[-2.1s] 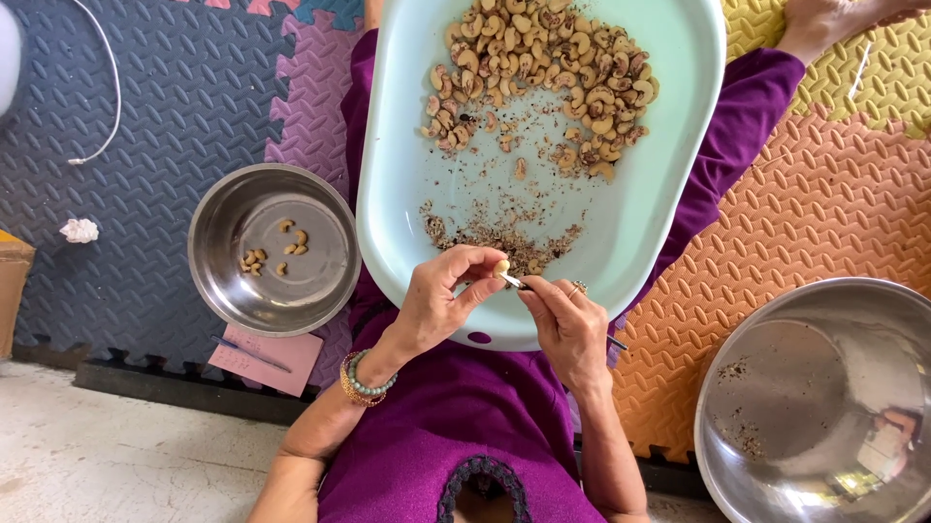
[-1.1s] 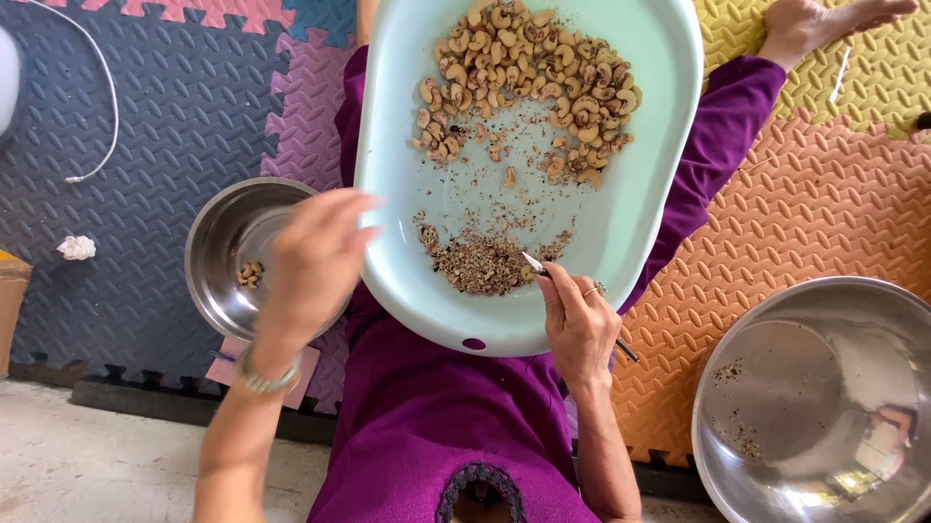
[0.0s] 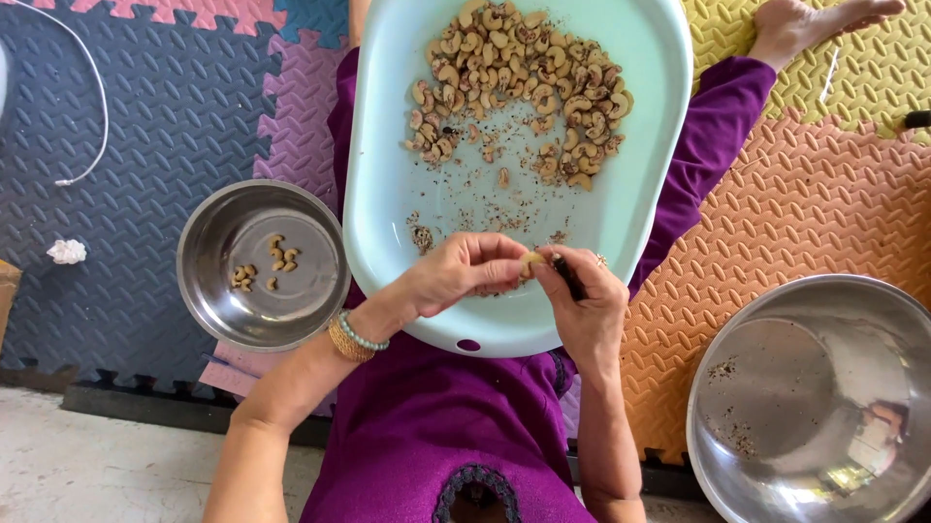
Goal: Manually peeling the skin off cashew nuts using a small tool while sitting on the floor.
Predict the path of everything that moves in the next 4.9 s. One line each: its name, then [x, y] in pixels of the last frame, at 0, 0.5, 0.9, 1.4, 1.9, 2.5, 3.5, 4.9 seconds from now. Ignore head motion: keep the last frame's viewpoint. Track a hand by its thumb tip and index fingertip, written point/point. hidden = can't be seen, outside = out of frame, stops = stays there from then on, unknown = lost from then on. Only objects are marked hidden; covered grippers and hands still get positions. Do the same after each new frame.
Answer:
small peeling knife with black handle: [573, 285] [563, 301] [560, 310] [557, 310] [554, 309] [551, 309] [553, 302] [550, 301]
cashew nut with skin patches: [532, 261] [512, 264] [509, 264] [506, 265] [507, 273] [499, 273] stops
left hand: [517, 263]/[529, 262] [496, 262]/[508, 254] [496, 270]/[508, 249] [500, 275]/[508, 250] [501, 277]/[507, 254] [493, 281]/[500, 258] [489, 279]/[499, 254] [486, 276]/[500, 253]
right hand: [536, 267]/[543, 251] [543, 284]/[533, 270] [528, 292]/[518, 281] [530, 292]/[518, 285] [526, 290]/[517, 282] [514, 293]/[509, 284] [525, 284]/[517, 272] [529, 283]/[516, 277]

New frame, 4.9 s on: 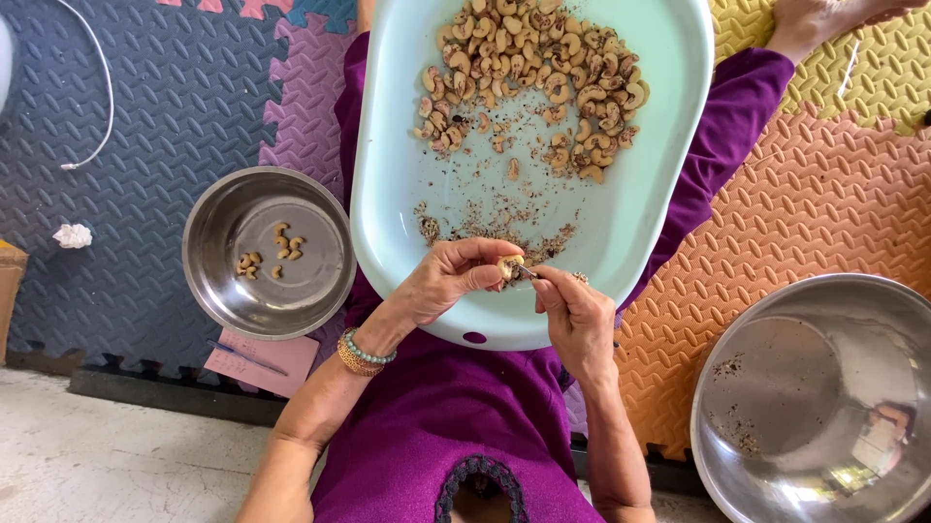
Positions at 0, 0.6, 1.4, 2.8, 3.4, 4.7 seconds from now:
cashew nut with skin patches: [511, 266] [511, 265] [504, 261] [501, 258] [498, 258] [493, 254]
left hand: [497, 271]/[512, 248] [506, 279]/[512, 249] [500, 277]/[500, 251] [504, 276]/[500, 251] [499, 271]/[497, 247] [499, 268]/[492, 247]
right hand: [541, 279]/[527, 273] [532, 286]/[523, 275] [524, 281]/[524, 270] [521, 272]/[525, 261] [518, 278]/[520, 267] [522, 266]/[527, 256]

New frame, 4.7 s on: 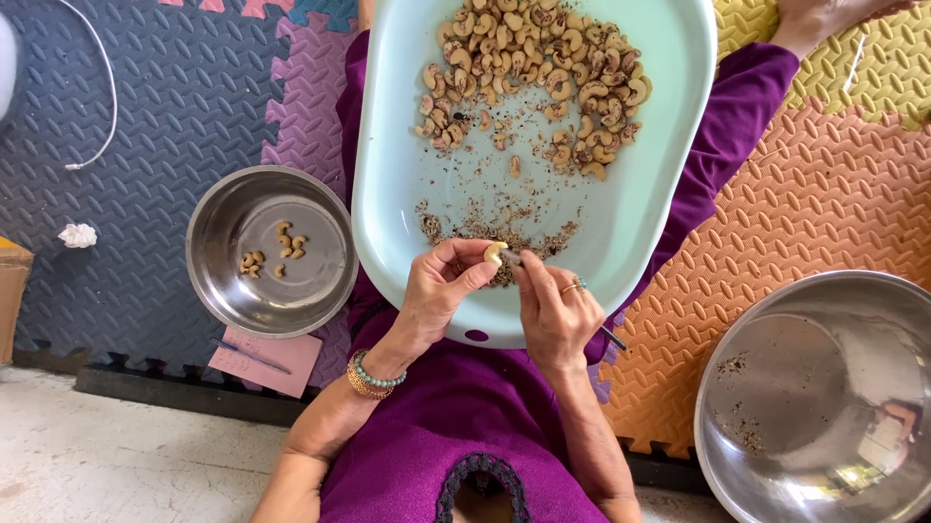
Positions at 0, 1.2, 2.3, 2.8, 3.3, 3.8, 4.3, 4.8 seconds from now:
left hand: [500, 266]/[493, 245] [494, 268]/[496, 245] [485, 255]/[499, 243] [486, 256]/[499, 244] [496, 257]/[508, 242] stops
right hand: [523, 264]/[529, 254] [527, 271]/[514, 277] [532, 268]/[517, 269] [525, 272]/[512, 274] [533, 270]/[519, 269] [534, 273]/[520, 272] [530, 273]/[516, 275] [543, 276]/[529, 265]

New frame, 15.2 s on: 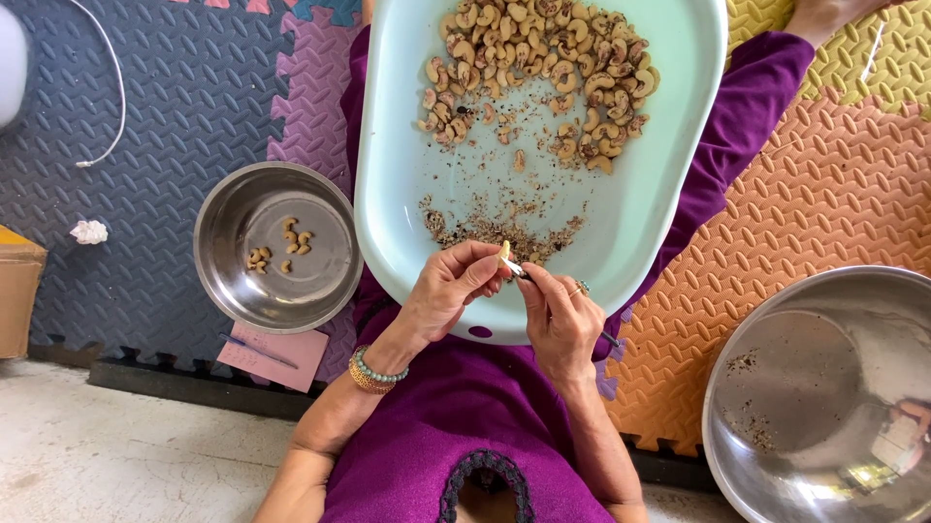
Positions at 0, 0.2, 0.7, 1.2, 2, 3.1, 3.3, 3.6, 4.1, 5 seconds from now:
small peeling knife with black handle: [560, 302] [566, 295] [561, 302] [568, 303] [573, 299] [577, 299] [578, 300] [577, 291] stops
cashew nut with skin patches: [505, 254] [510, 270] [505, 263] [508, 271] [466, 304] [314, 268] hidden hidden hidden hidden
left hand: [495, 259]/[507, 252] [501, 271]/[510, 265] [495, 268]/[504, 259] [501, 279]/[507, 267] [455, 313]/[465, 304] [310, 279]/[308, 268] [316, 237]/[299, 210] [545, 131]/[559, 126] [576, 106]/[576, 118] [530, 234]/[547, 223]
right hand: [525, 278]/[526, 266] [532, 273]/[531, 263] [529, 282]/[526, 272] [537, 281]/[534, 271] [537, 275]/[535, 265] [540, 272]/[537, 262] [545, 272]/[542, 262] [554, 271]/[551, 262] stops

